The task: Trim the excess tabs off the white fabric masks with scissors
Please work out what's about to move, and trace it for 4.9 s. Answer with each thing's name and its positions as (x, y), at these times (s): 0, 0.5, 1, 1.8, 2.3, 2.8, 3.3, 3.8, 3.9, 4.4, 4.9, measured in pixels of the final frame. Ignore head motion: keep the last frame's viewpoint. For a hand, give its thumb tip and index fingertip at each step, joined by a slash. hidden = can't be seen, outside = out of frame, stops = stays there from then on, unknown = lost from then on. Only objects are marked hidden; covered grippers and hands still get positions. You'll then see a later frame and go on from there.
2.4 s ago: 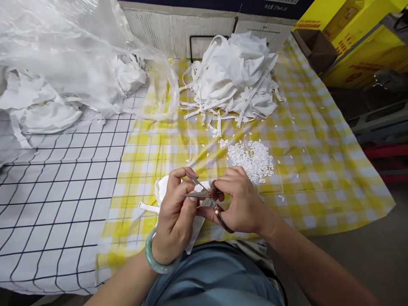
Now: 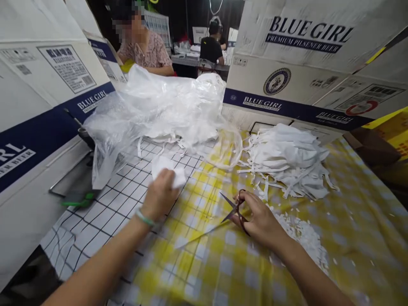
metal scissors with copper handles: (235, 209) (241, 230) (219, 216) (257, 241) (263, 248) (278, 239) (279, 265) (279, 269) (279, 269) (279, 269) (299, 268)
white fabric mask: (167, 171) (188, 219) (180, 217) (195, 235) (204, 232) (216, 227) (226, 234) (232, 232) (232, 231) (235, 230) (238, 234)
left hand: (178, 186)/(180, 184) (187, 212)/(191, 206) (190, 235)/(189, 238) (222, 270)/(225, 268) (258, 271)/(264, 295) (270, 249)/(273, 270) (272, 247)/(276, 269) (274, 251)/(277, 272) (274, 251)/(277, 272) (276, 254)/(280, 271) (293, 253)/(295, 275)
right hand: (234, 213)/(236, 204) (229, 234)/(236, 228) (209, 226)/(211, 221) (230, 246)/(234, 242) (241, 262)/(249, 259) (255, 248)/(260, 247) (265, 274)/(285, 277) (267, 276)/(291, 287) (267, 276)/(291, 287) (268, 273)/(294, 292) (287, 271)/(315, 302)

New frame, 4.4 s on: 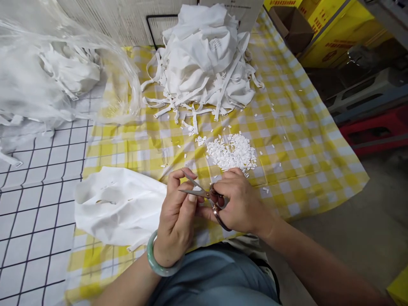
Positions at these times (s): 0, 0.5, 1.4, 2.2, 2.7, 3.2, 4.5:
metal scissors with copper handles: (208, 196) (229, 180) (175, 157) (172, 179) (155, 184) (139, 168) (89, 241)
white fabric mask: (119, 207) (132, 205) (143, 200) (129, 205) (122, 207) (94, 225) (70, 258)
left hand: (192, 192)/(202, 203) (213, 178)/(219, 195) (49, 193)/(50, 180) (148, 293)/(142, 296) (163, 242)/(156, 233) (116, 247)/(128, 245) outside/(53, 292)
right hand: (198, 207)/(222, 206) (218, 191)/(242, 197) (176, 171)/(175, 167) (168, 201)/(169, 190) (142, 204)/(151, 189) (114, 202)/(136, 175) (70, 292)/(73, 261)

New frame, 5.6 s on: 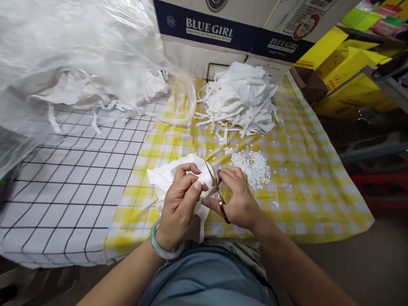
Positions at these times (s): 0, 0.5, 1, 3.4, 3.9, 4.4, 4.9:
metal scissors with copper handles: (215, 187) (233, 191) (231, 190) (189, 153) (189, 179) (181, 179) (199, 172)
white fabric mask: (178, 180) (194, 174) (197, 171) hidden hidden hidden hidden
white fabric mask: hidden hidden hidden (126, 88) (125, 160) (146, 190) (160, 192)
left hand: (198, 181)/(207, 193) (221, 181)/(227, 189) (224, 180)/(230, 188) (139, 88)/(135, 81) (106, 206)/(110, 212) (125, 137)/(141, 133) (161, 195)/(165, 190)
right hand: (202, 197)/(217, 189) (221, 199)/(240, 201) (222, 197)/(240, 200) (185, 162)/(191, 150) (183, 187)/(187, 177) (176, 191)/(183, 181) (187, 184)/(190, 174)

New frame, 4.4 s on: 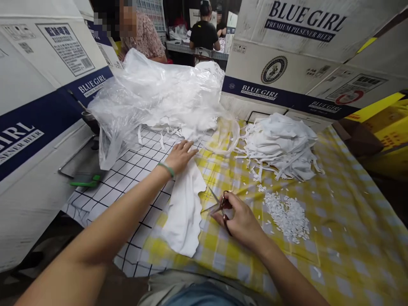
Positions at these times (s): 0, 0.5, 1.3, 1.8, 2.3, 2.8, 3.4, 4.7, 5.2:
metal scissors with copper handles: (220, 204) (238, 202) (244, 206) (239, 204) (268, 240) (267, 240) (267, 240) (230, 207) (239, 200)
white fabric mask: (185, 204) (205, 210) (213, 224) (201, 215) (216, 219) (224, 217) (229, 216) (210, 219) (232, 232)
left hand: (183, 157)/(193, 156) (208, 213)/(210, 210) (218, 218)/(219, 232) (243, 214)/(248, 231) (260, 222)/(259, 238) (260, 224)/(263, 239) (266, 226)/(272, 238) (210, 198)/(203, 204) (238, 199)/(242, 216)
right hand: (215, 213)/(221, 206) (226, 210)/(230, 201) (225, 214)/(225, 205) (226, 217)/(228, 223) (252, 248)/(271, 252) (251, 246)/(273, 255) (253, 243)/(275, 258) (217, 210)/(219, 202) (224, 215)/(226, 212)

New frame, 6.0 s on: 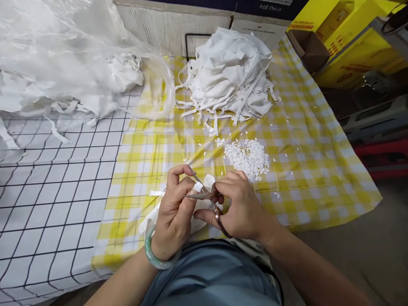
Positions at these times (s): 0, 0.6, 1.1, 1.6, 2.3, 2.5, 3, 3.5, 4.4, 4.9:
metal scissors with copper handles: (211, 196) (213, 193) (237, 175) (191, 215) (232, 116) (194, 140) (163, 204) (186, 223) (179, 215) (207, 208)
white fabric mask: (182, 212) (182, 209) (195, 207) (177, 218) hidden hidden hidden hidden hidden hidden
white fabric mask: hidden hidden hidden hidden hidden (62, 98) (98, 165) (100, 183) (88, 187) (128, 182)
left hand: (195, 192)/(207, 204) (201, 191)/(213, 200) (216, 174)/(220, 189) (162, 221)/(176, 219) unknown
right hand: (194, 213)/(219, 206) (201, 207)/(223, 207) (224, 182)/(247, 190) (201, 212)/(196, 209) (221, 122)/(232, 112) (187, 148)/(194, 138) (146, 220)/(164, 205) (161, 234)/(172, 223) (144, 237)/(160, 227) (193, 228)/(212, 214)

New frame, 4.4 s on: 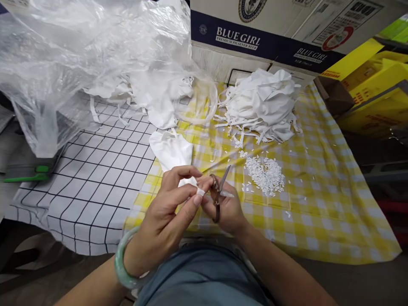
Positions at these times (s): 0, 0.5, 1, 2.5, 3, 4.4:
metal scissors with copper handles: (218, 192) (229, 202) (231, 202) (245, 182) (208, 157) (232, 194)
white fabric mask: (173, 155) (186, 161) (191, 160) (195, 178) (190, 178) (192, 180)
left hand: (201, 195)/(213, 208) (218, 190)/(222, 204) (222, 191)/(224, 206) (191, 146)/(195, 147) (181, 173)/(179, 186) (224, 186)/(234, 192)
right hand: (194, 199)/(202, 198) (217, 213)/(233, 208) (218, 211)/(238, 213) (229, 179)/(238, 173) (190, 169)/(195, 168) (221, 203)/(237, 204)

